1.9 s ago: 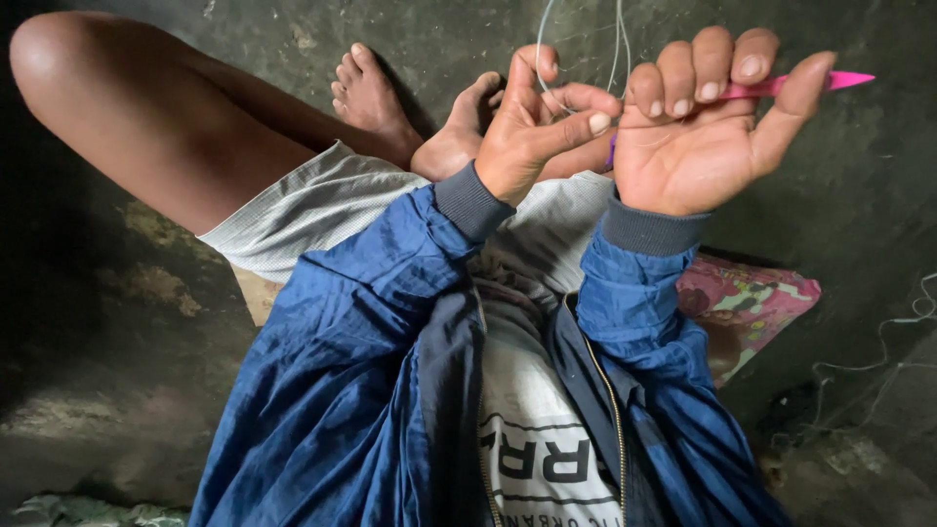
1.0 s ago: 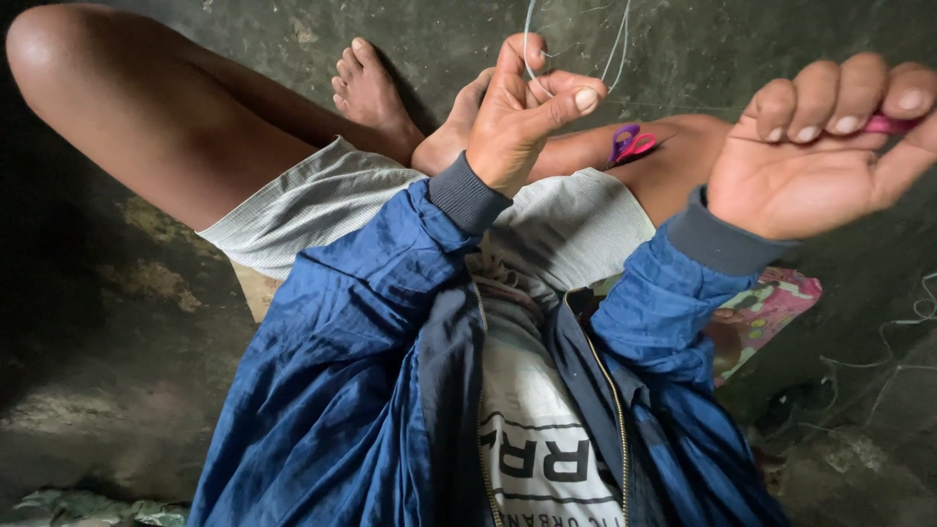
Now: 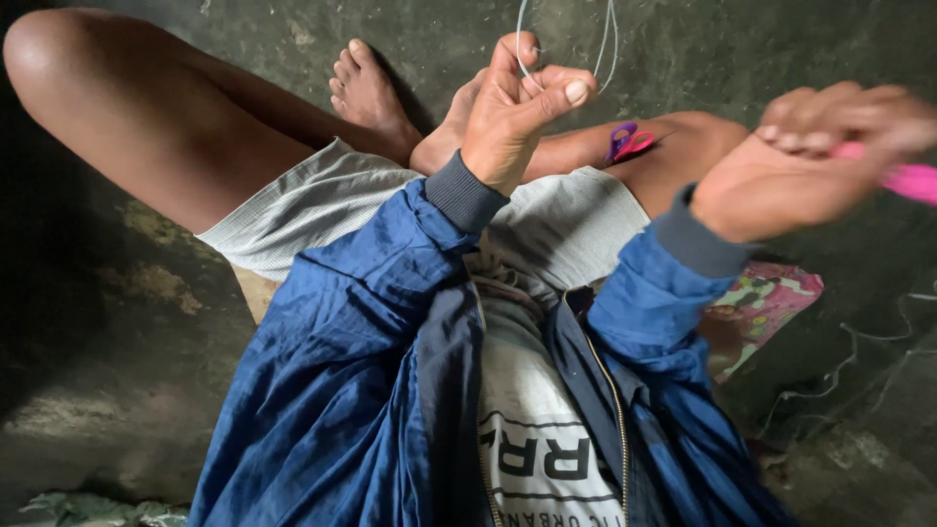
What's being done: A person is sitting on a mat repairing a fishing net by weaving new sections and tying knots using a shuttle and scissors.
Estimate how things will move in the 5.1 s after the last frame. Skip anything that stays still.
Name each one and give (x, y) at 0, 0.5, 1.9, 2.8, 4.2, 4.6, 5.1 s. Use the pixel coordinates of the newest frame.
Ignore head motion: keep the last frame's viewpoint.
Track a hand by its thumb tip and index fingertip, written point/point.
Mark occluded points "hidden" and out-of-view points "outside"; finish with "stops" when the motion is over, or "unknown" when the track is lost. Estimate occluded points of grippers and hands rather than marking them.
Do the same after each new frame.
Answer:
pink netting shuttle: (864, 158) (635, 136) (663, 102) (654, 103) (618, 87) (551, 77) (592, 155)
right hand: (908, 132)/(836, 140) (593, 87)/(599, 71) (622, 80)/(615, 80) (612, 82)/(609, 79) (609, 102)/(637, 55) (563, 85)/(562, 51) (597, 162)/(576, 161)

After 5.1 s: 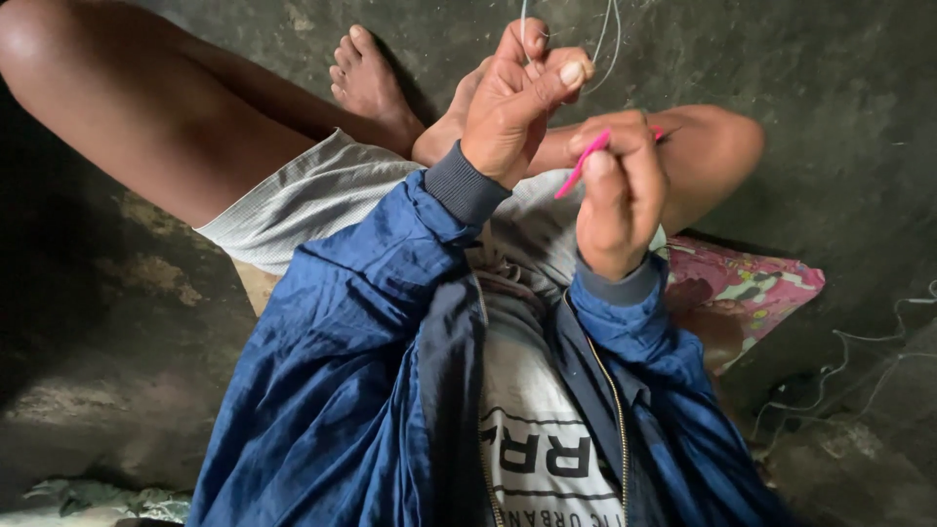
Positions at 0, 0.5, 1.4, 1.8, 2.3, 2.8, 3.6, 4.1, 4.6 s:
pink netting shuttle: (597, 148) (594, 102) (633, 107) (651, 154) (733, 191) (647, 155) (614, 172) (551, 165) (594, 187)
white fishing net: (571, 29) (572, 29) (572, 27) (574, 31) (575, 31) (572, 32) outside outside outside
left hand: (575, 74)/(539, 54) (576, 71)/(539, 55) (577, 77)/(541, 57) (580, 80)/(541, 62) (581, 80)/(544, 63) (576, 80)/(539, 59) (554, 67)/(519, 46) (496, 58)/(474, 39) (528, 58)/(500, 41)
right hand: (602, 155)/(581, 153) (601, 108)/(590, 116) (628, 117)/(662, 79) (650, 157)/(616, 145) (768, 212)/(742, 176) (613, 140)/(609, 134) (586, 164)/(568, 150) (528, 163)/(521, 147) (579, 186)/(568, 169)

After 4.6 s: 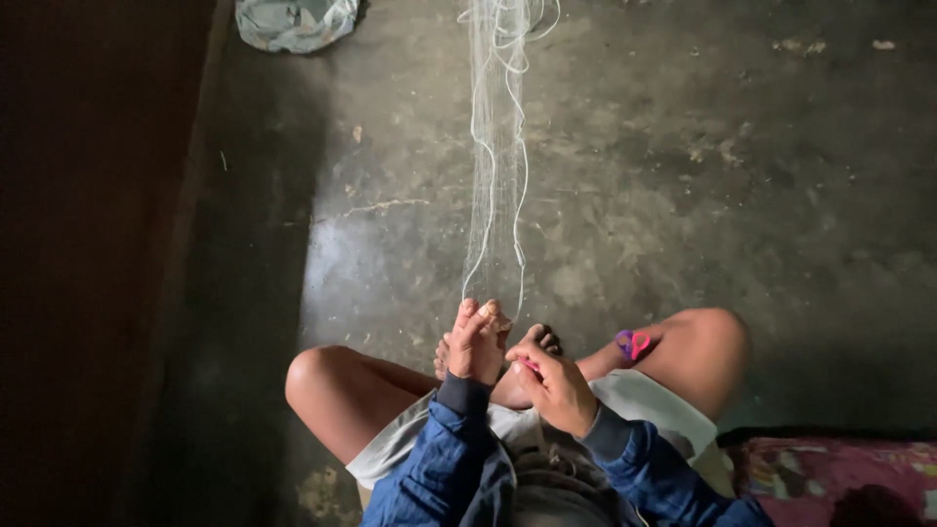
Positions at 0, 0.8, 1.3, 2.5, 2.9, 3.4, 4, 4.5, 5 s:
pink netting shuttle: (533, 366) (542, 369) (541, 373) (535, 376) (549, 367) (539, 370) (549, 368) (571, 339) (548, 331)
white fishing net: (498, 161) (508, 158) (514, 157) (517, 164) (519, 170) (512, 169) (523, 179) (507, 204) (467, 237)
left hand: (486, 313)/(471, 310) (502, 314)/(479, 319) (505, 322)/(488, 319) (513, 317)/(490, 328) (511, 316)/(487, 328) (511, 319)/(486, 332) (515, 325)/(490, 340) (501, 316)/(482, 330) (466, 313)/(447, 318)
right hand: (521, 367)/(512, 359) (529, 370)/(516, 360) (529, 373)/(521, 369) (535, 377)/(526, 380) (537, 364)/(527, 372) (527, 361)/(518, 374) (534, 368)/(524, 379) (552, 342)/(541, 348) (522, 331)/(516, 330)

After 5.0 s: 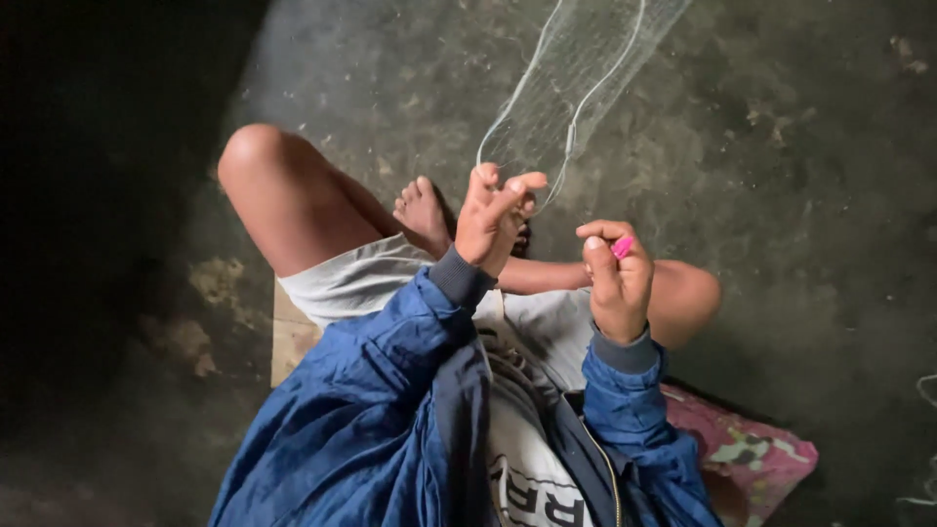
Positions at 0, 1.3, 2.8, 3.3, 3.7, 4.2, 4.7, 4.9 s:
pink netting shuttle: (622, 247) (563, 235) (587, 224) (609, 285) (568, 343) (540, 183) stops
white fishing net: (568, 85) (532, 90) (526, 101) (522, 100) (522, 99) (531, 107) (545, 112) (554, 109)
left hand: (520, 184)/(494, 179) (529, 189)/(485, 170) (505, 177)/(477, 173) (503, 177)/(474, 167) (526, 186)/(482, 171) (505, 174)/(487, 174) (523, 178)/(505, 185) (526, 184)/(509, 190)
right hand: (592, 235)/(580, 230) (538, 226)/(523, 217) (590, 226)/(592, 216) (611, 280)/(628, 278) (572, 351)/(584, 331) (548, 186)/(545, 181) (529, 200)/(538, 178) (526, 205)/(524, 187)

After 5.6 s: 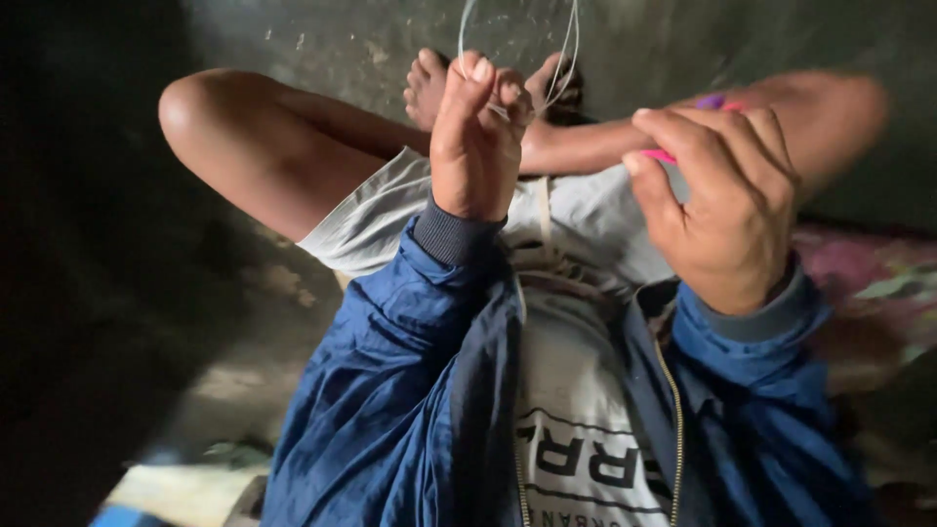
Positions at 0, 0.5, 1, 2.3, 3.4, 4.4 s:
pink netting shuttle: (662, 155) (616, 223) (575, 260) (543, 262) (618, 112) (632, 108)
white fishing net: (520, 37) (545, 56) (545, 53) (544, 52) (564, 54) (588, 51)
left hand: (485, 71)/(476, 79) (502, 82)/(520, 68) (512, 77)/(515, 91) (518, 88)/(525, 93) (507, 77)/(495, 67) (495, 52)/(496, 53)
right hand: (639, 145)/(642, 117) (587, 202)/(593, 189) (559, 229)/(551, 213) (562, 242)/(532, 238) (612, 89)/(609, 89) (659, 76)/(648, 72)

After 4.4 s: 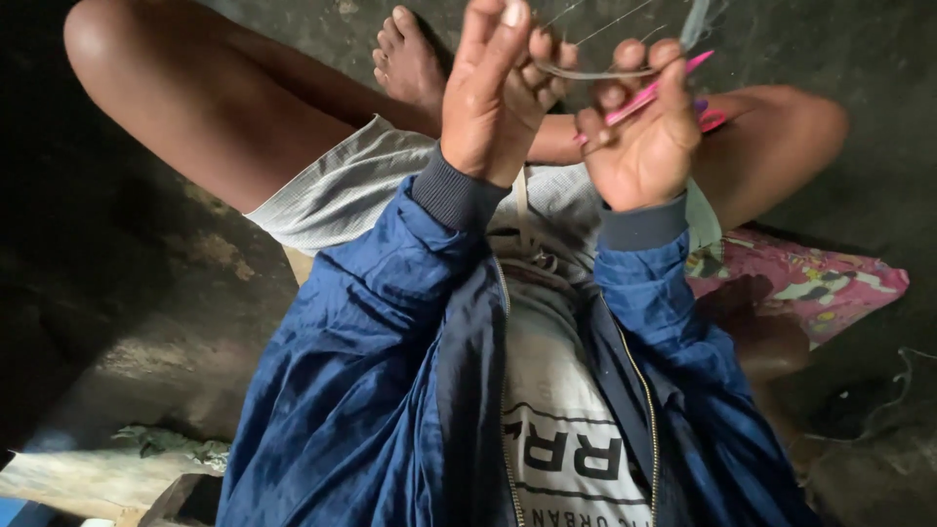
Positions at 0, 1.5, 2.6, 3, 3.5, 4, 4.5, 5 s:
pink netting shuttle: (641, 100) (601, 80) (463, 314) (499, 235) (607, 46) (546, 123) (788, 102) (633, 135)
white fishing net: (612, 32) (566, 25) (560, 24) (561, 20) (570, 22) (585, 26) (573, 28) (568, 27)
left hand: (520, 17)/(518, 18) (541, 58)/(528, 48) (558, 72)/(529, 45) (546, 42)/(526, 42) (525, 44)/(530, 58) (534, 49)/(531, 66) (527, 64)/(522, 52) (547, 72)/(519, 48)
right hand: (673, 70)/(663, 64) (590, 86)/(608, 66) (463, 301)/(437, 309) (524, 206)/(513, 202) (615, 51)/(628, 43) (552, 127)/(545, 90) (758, 119)/(767, 96) (597, 130)/(593, 106)

